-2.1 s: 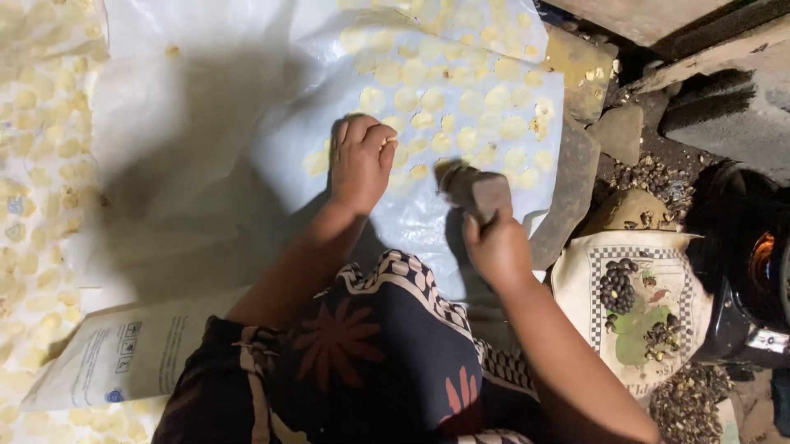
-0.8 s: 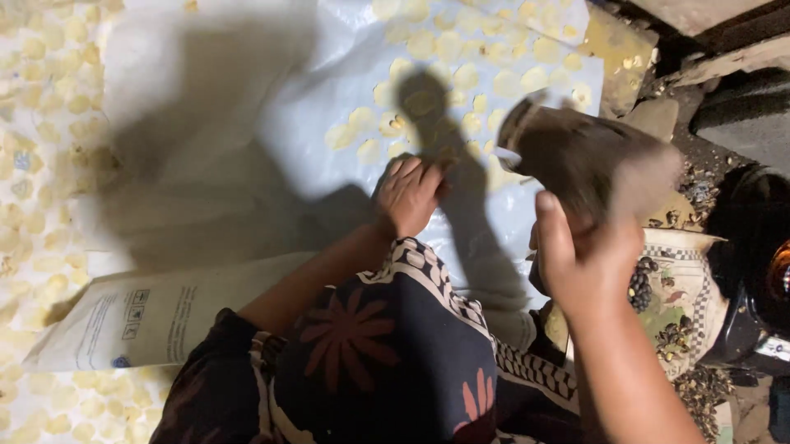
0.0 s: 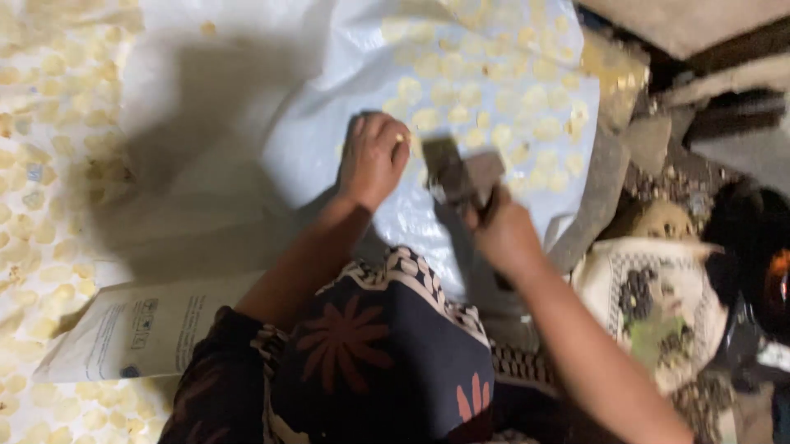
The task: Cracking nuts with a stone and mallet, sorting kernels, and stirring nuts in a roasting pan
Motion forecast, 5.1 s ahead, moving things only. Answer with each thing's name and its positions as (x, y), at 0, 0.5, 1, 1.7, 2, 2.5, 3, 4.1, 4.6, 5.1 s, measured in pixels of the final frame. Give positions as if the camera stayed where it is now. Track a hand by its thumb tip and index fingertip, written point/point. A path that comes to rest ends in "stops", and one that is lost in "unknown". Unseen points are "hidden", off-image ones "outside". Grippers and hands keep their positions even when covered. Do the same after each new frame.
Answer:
metal mallet with brown handle: (473, 185) (507, 178) (443, 220) (494, 174) (411, 199) (408, 194) (492, 259) (526, 223) stops
left hand: (405, 143)/(403, 135) (419, 208)/(413, 203) (396, 150)/(395, 134) (400, 192)/(397, 186) (361, 187)/(370, 163) (339, 169)/(349, 155) (420, 157)/(418, 122) (311, 203)/(322, 158) outside (653, 395)/(647, 367)
right hand: (464, 211)/(486, 207) (489, 213)/(510, 213) (438, 241)/(462, 230) (473, 207)/(497, 210) (413, 224)/(438, 209) (407, 219)/(430, 209) (479, 280)/(501, 281) outside (674, 386)/(672, 368) (696, 385)/(675, 381)

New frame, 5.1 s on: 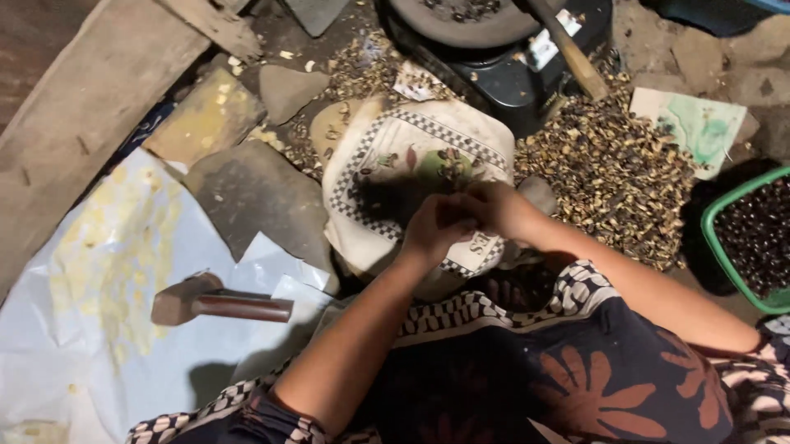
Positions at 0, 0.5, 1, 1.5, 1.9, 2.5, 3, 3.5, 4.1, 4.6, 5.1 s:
metal mallet with brown handle: (215, 303) (215, 303) (215, 303) (215, 303) (215, 303) (215, 303) (215, 303) (215, 303) (217, 237) (165, 200) (139, 211)
left hand: (476, 227)/(462, 209) (455, 219)/(460, 220) (447, 215)/(462, 222) (462, 249)/(466, 235) (465, 233)/(454, 227) (460, 213)/(456, 200) (461, 215)/(460, 209) (19, 209)/(47, 198) (217, 216)/(213, 213) (188, 257)/(186, 246) (202, 238)/(198, 231)
right hand: (459, 201)/(460, 209) (466, 211)/(463, 218) (465, 216)/(453, 207) (470, 214)/(475, 208) (476, 197)/(473, 191) (471, 201)/(460, 202) (458, 203)/(456, 208) (277, 247)/(281, 237) (220, 258)/(247, 232) (174, 212)/(198, 203) (153, 237)/(181, 224)

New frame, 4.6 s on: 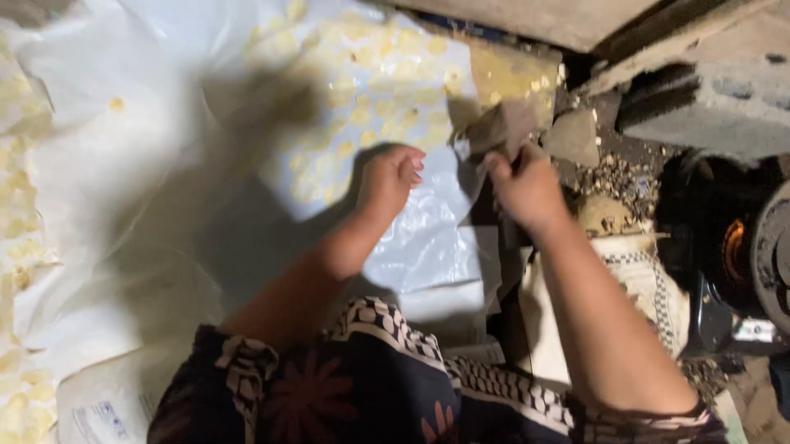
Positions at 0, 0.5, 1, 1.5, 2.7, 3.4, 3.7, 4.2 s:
metal mallet with brown handle: (506, 138) (534, 149) (511, 159) (473, 185) (416, 246) stops
left hand: (415, 167)/(424, 158) (443, 170)/(451, 163) (436, 167)/(440, 161) (411, 192)/(413, 165) (366, 234)/(373, 187) (455, 418)/(491, 360) (454, 410)/(473, 338) (447, 406)/(465, 335)
right hand: (498, 153)/(509, 163) (503, 171)/(520, 184) (496, 176)/(508, 192) (461, 195)/(484, 200) (761, 352)/(773, 341) outside (787, 366)/(783, 350) outside

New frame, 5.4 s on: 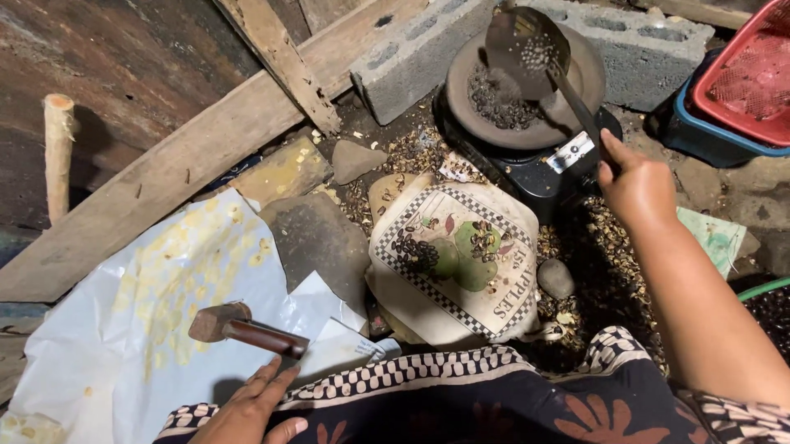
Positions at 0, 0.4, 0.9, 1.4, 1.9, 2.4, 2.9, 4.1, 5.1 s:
perforated ladle with wooden handle: (562, 84) (552, 107) (541, 115) (546, 125) stops
round grey stone: (555, 279) (555, 279) (555, 279) (555, 279) (555, 279) (556, 278) (556, 278) (474, 239) (455, 246)
left hand: (302, 422)/(296, 364) (301, 426)/(295, 368) (304, 428)/(298, 368) (295, 433)/(276, 396) (256, 400)/(264, 392) (427, 297)/(418, 240) (446, 282)/(447, 273) (446, 264)/(437, 244) (444, 259)/(442, 244)
right hand: (603, 168)/(602, 132) (580, 165)/(578, 138) (567, 161)/(570, 148) (590, 158)/(596, 131) (609, 149)/(603, 150) (461, 261)/(449, 236) (557, 298)/(570, 268) (473, 257)/(473, 227) (462, 262)/(460, 234)

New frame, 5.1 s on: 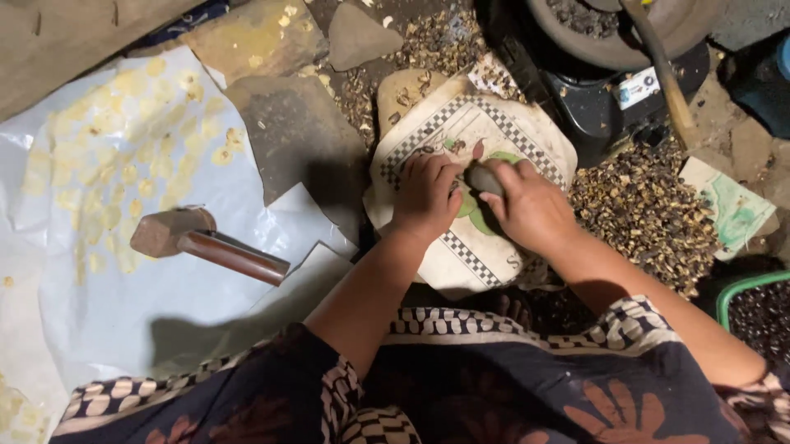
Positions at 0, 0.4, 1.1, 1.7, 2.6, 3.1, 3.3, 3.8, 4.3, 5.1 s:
round grey stone: (485, 178) (491, 182) (489, 166) (529, 168) (498, 162) (486, 150) (510, 157) (506, 159) (513, 157) (505, 161)
left hand: (459, 189)/(462, 170) (460, 183)/(461, 173) (449, 179)/(456, 166) (469, 189)/(463, 172) (414, 148)/(417, 141) (437, 153)/(435, 150) (471, 157)/(474, 146) (441, 167)/(435, 163) (485, 155)/(479, 157) (477, 152)/(479, 146)
right hand: (488, 198)/(491, 162) (485, 201)/(494, 168) (486, 189)/(498, 161) (522, 188)/(536, 154) (499, 186)/(505, 151) (486, 176)/(491, 147) (506, 173)/(519, 146) (499, 180)/(505, 146) (508, 175)/(519, 143) (502, 179)/(513, 149)

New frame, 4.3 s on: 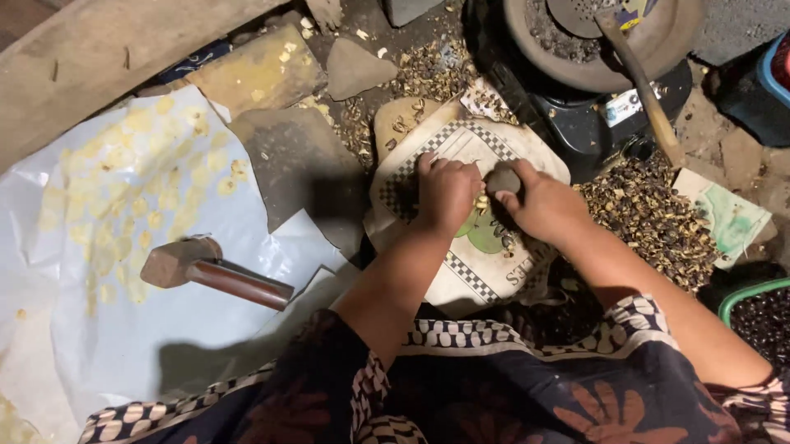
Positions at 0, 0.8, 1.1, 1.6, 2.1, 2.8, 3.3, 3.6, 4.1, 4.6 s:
round grey stone: (502, 181) (495, 185) (476, 171) (494, 170) (524, 183) (512, 167) (504, 178) (514, 161) (497, 164) (599, 220)
left hand: (477, 179)/(472, 181) (469, 177)/(470, 171) (452, 173)/(454, 159) (418, 164)/(417, 165) (439, 181)/(432, 183) (475, 200)/(473, 172) (460, 190)/(461, 179) (485, 174)/(487, 139) (485, 255)/(479, 249) (486, 202)/(489, 195)
right hand: (499, 198)/(508, 168) (493, 203)/(503, 173) (479, 185)/(489, 155) (484, 190)/(501, 165) (521, 201)/(536, 173) (510, 188)/(520, 159) (501, 200)/(510, 174) (507, 180)/(522, 153) (498, 186)/(510, 161) (585, 222)/(615, 215)

